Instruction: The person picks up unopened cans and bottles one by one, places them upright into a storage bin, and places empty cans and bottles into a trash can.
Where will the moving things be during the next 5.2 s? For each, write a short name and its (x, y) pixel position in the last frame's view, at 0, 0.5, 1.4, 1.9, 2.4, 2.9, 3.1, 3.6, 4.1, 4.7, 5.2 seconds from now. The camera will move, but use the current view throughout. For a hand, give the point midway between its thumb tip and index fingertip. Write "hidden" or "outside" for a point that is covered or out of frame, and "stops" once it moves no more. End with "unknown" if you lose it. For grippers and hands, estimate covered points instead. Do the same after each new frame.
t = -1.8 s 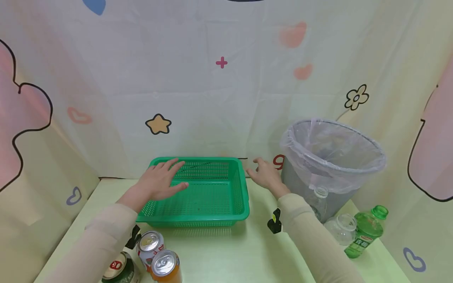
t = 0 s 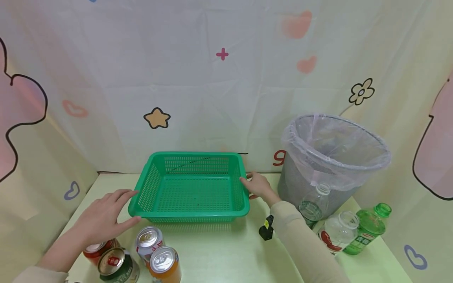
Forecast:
red soda can: (101, 249) (101, 249) (101, 249) (101, 249) (104, 244) (105, 244) (105, 244) (105, 243) (105, 243) (106, 241) (106, 235)
left hand: (147, 201) (137, 206) (126, 221) (124, 227) (123, 232) (123, 232) (122, 233) (123, 232) (123, 231) (123, 230) (120, 222)

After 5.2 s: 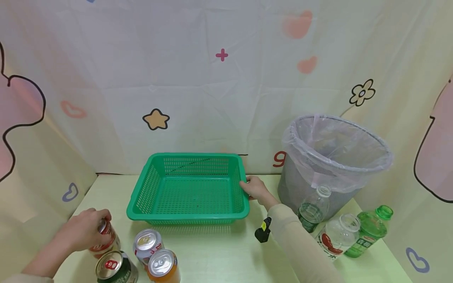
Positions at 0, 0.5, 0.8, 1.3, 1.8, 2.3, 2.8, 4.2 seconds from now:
red soda can: (104, 237) (103, 221) (103, 209) (111, 194) (130, 187) (149, 185) (160, 186) (165, 189)
left hand: (119, 225) (118, 208) (119, 197) (126, 183) (144, 176) (162, 175) (173, 176) (177, 179)

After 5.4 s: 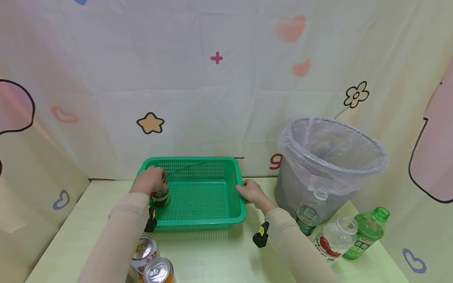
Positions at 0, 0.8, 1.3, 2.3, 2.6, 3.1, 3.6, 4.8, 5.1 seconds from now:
red soda can: (161, 191) (162, 185) (163, 182) (163, 179) stops
left hand: (171, 182) (172, 176) (174, 170) (173, 168) (173, 168) (169, 168) (166, 175) (150, 218) (144, 230)

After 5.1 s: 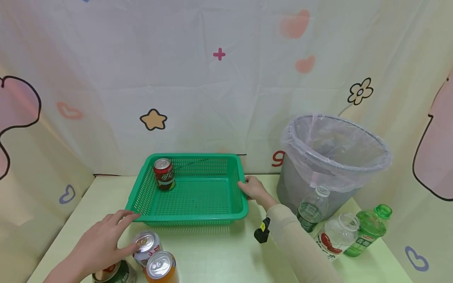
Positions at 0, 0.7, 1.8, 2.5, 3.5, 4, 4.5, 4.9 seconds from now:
green can with gold top: (115, 273) (115, 273) (120, 269) (119, 271) (116, 266) (110, 255) (107, 239) (105, 225)
left hand: (148, 224) (140, 249) (138, 262) (137, 265) (131, 255) (124, 243) (121, 228) (120, 214)

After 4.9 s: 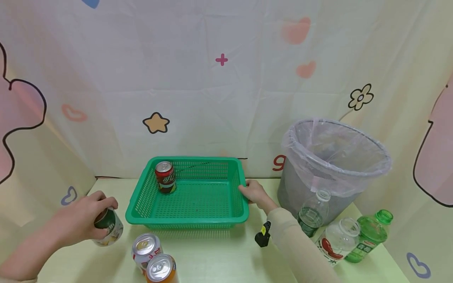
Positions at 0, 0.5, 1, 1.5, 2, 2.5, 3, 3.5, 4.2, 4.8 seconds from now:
green can with gold top: (107, 226) (112, 207) (127, 195) (143, 191) (153, 189) (158, 189) (161, 191) (162, 193) stops
left hand: (121, 216) (127, 198) (140, 188) (155, 183) (166, 180) (170, 180) (175, 181) (175, 184) stops

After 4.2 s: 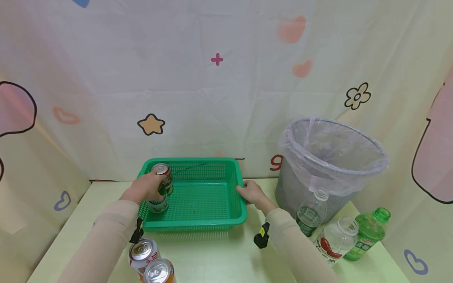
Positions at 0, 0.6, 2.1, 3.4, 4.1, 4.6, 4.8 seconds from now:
left hand: (171, 187) (172, 188) (172, 185) (171, 180) (172, 189) (165, 206) (162, 213)

